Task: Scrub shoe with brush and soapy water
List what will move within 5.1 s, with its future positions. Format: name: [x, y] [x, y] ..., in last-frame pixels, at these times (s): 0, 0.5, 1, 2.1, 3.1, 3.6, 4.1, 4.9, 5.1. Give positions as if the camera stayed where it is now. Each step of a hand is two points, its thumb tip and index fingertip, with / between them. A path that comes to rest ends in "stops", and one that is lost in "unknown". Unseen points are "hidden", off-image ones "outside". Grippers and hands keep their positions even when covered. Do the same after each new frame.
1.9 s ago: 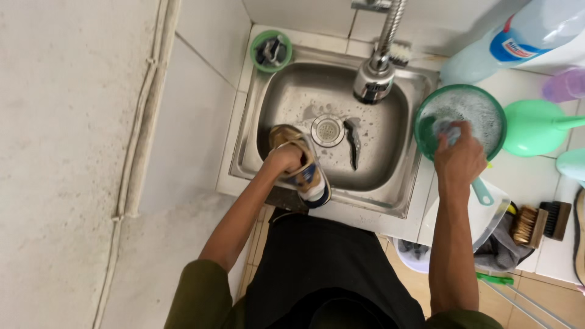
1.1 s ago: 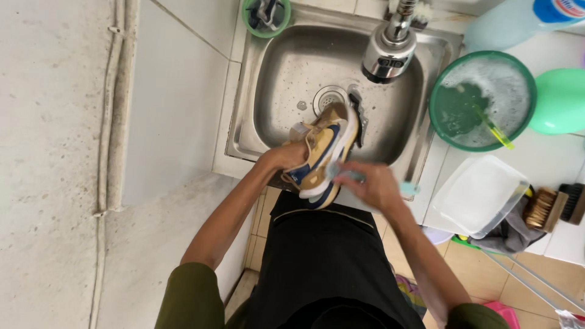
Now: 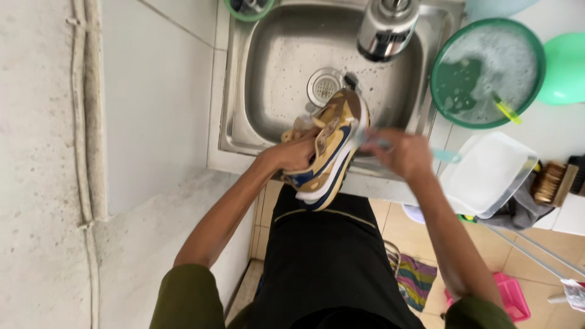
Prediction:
tan and navy sneaker: [331, 149] [332, 150] [333, 148] [316, 138] [326, 133] [325, 134] [312, 136] [306, 133] [312, 137]
light blue scrub brush: [404, 147] [391, 160] [366, 187] [388, 131] [346, 178] [412, 163] [409, 154] [376, 156] [391, 117]
left hand: [323, 173]/[341, 149] [322, 172]/[341, 154] [319, 176]/[334, 146] [318, 181]/[326, 145] [303, 135]/[326, 122] [308, 131]/[335, 130] [288, 113]/[315, 110] [279, 122]/[304, 118] [296, 113]/[319, 104]
right hand: [366, 154]/[371, 145] [352, 173]/[358, 161] [335, 211]/[338, 202] [375, 131]/[389, 109] [329, 157]/[362, 117] [369, 144]/[377, 135] [352, 152]/[348, 150] [341, 143]/[349, 134] [345, 101]/[362, 86]

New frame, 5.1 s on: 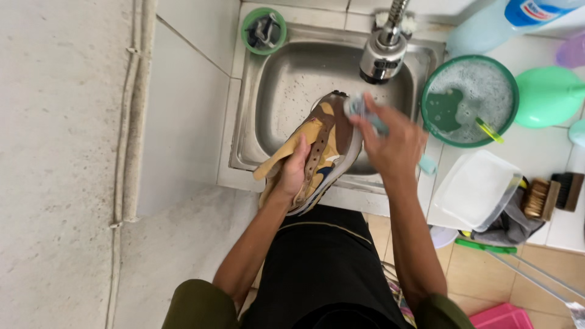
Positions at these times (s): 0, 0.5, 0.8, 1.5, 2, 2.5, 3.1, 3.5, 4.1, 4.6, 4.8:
tan and navy sneaker: [318, 154] [316, 141] [318, 144] [308, 135] [315, 158] [315, 130] [319, 143] [315, 141] [316, 154] [326, 155] [317, 151]
light blue scrub brush: [388, 133] [386, 133] [394, 141] [364, 182] [398, 141] [383, 193] [459, 147] [417, 181] [421, 182] [460, 157] [466, 150]
left hand: [305, 132]/[324, 126] [285, 126]/[313, 124] [286, 128]/[310, 127] [277, 123]/[309, 120] [333, 172]/[332, 151] [316, 139]/[310, 117] [357, 154]/[342, 166] [361, 158]/[348, 161] [354, 173]/[344, 175] [349, 180]/[336, 170] [348, 159]/[340, 161]
right hand: [349, 120]/[363, 108] [350, 132]/[361, 122] [362, 130]/[373, 120] [328, 182]/[334, 174] [361, 132]/[377, 115] [347, 193]/[361, 188] [439, 128]/[450, 122] [376, 186]/[378, 170] [382, 188]/[383, 184] [441, 136]/[454, 129] [446, 130]/[457, 122]

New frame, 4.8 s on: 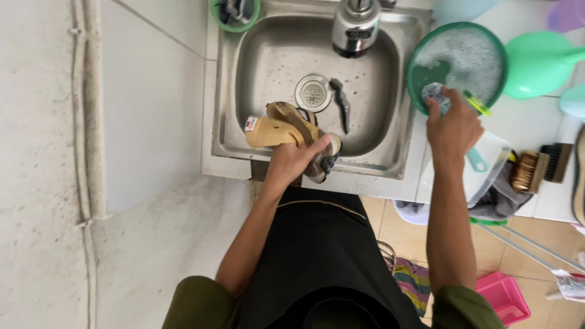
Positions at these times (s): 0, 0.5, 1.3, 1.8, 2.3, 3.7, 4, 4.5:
tan and navy sneaker: [297, 135] [296, 150] [292, 153] [299, 167] [291, 159] [277, 143] [273, 137] [268, 138]
light blue scrub brush: [453, 126] [365, 171] [358, 182] [357, 175] [362, 184] [344, 193] [341, 184] [328, 169]
left hand: [330, 142]/[322, 144] [313, 178]/[305, 161] [299, 190]/[293, 172] [294, 207]/[290, 185] [296, 199]/[288, 184] [287, 139]/[276, 124] [284, 136]/[269, 126] [276, 133]/[259, 121]
right hand: [433, 106]/[445, 97] [331, 184]/[331, 169] [318, 202]/[316, 188] [318, 189]/[319, 178] [330, 188]/[328, 178] [316, 182]/[313, 173] [311, 171]/[308, 161] [297, 162]/[298, 153]

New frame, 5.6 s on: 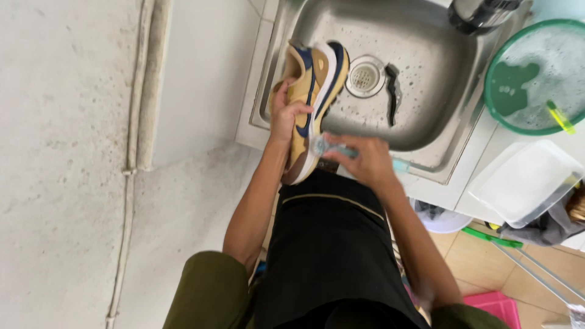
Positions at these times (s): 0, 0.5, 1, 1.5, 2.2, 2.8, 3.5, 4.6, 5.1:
tan and navy sneaker: [309, 110] [315, 119] [314, 123] [326, 107] [313, 64] [349, 120] [401, 97] [355, 118] [347, 101]
light blue scrub brush: [358, 154] [370, 118] [367, 148] [381, 129] [399, 173] [450, 109] [523, 130] [470, 114] [443, 134]
left hand: [315, 112]/[302, 81] [322, 122]/[311, 85] [319, 122]/[307, 85] [329, 115]/[319, 73] [317, 75]/[290, 35] [362, 138]/[366, 89] [402, 113]/[402, 102] [373, 69]/[346, 14] [350, 57]/[325, 10]
right hand: [326, 160]/[329, 146] [339, 100]/[344, 89] [332, 136]/[336, 122] [352, 110]/[349, 91] [356, 169]/[354, 158] [409, 86]/[418, 80] [508, 104]/[518, 93] [419, 95]/[436, 69] [396, 116]/[406, 108]

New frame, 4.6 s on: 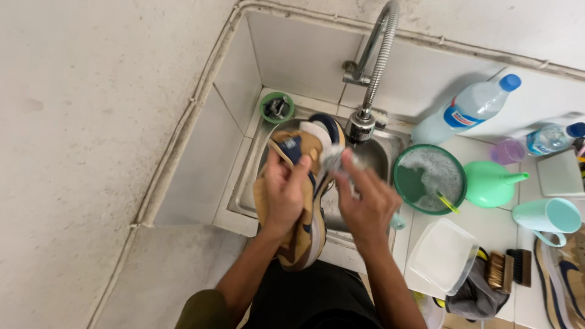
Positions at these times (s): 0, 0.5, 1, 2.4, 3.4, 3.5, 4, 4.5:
tan and navy sneaker: [300, 190] [295, 181] [300, 196] [290, 187] [295, 178] [288, 176] [294, 186] [310, 183]
light blue scrub brush: [362, 187] [354, 202] [375, 164] [360, 220] [380, 225] [390, 215] [377, 233] [383, 211]
left hand: [307, 162]/[292, 138] [295, 157]/[281, 136] [310, 174]/[298, 146] [297, 176]/[291, 158] [342, 207]/[321, 218] [338, 210]/[318, 219] [318, 180]/[310, 202] [318, 180]/[307, 197]
right hand: [333, 177]/[341, 165] [326, 192]/[332, 188] [344, 146]/[356, 133] [331, 214]/[333, 204] [347, 249]/[353, 240] [350, 232]/[356, 228] [344, 233]/[347, 223] [381, 207]/[386, 196]

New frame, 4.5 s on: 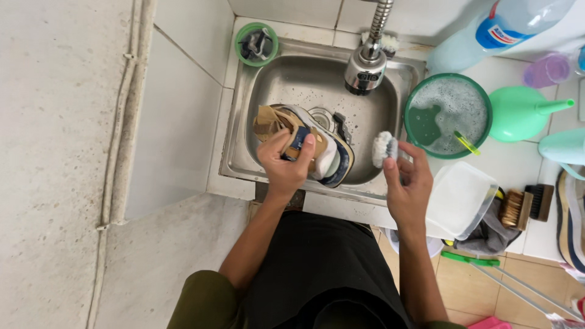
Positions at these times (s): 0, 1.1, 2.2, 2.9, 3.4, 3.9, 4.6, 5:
tan and navy sneaker: [303, 144] [355, 152] [395, 150] [382, 159] [372, 170] [360, 178] [362, 185] [349, 158]
yellow-green toothbrush: [466, 143] [466, 143] [439, 123] [441, 206] [428, 209] [392, 212] [407, 205] [392, 214]
left hand: [312, 139]/[302, 161] [371, 155]/[351, 167] [420, 157]/[389, 162] [423, 181]/[391, 188] [404, 189]/[368, 194] [388, 181]/[356, 189] [386, 180]/[367, 194] [391, 188]/[361, 198]
right hand: [391, 162]/[397, 147] [363, 188]/[364, 166] [450, 155]/[454, 147] [456, 211]/[480, 204] [444, 210]/[463, 209] [406, 213]/[423, 209] [433, 204]/[448, 197] [408, 211]/[432, 213]

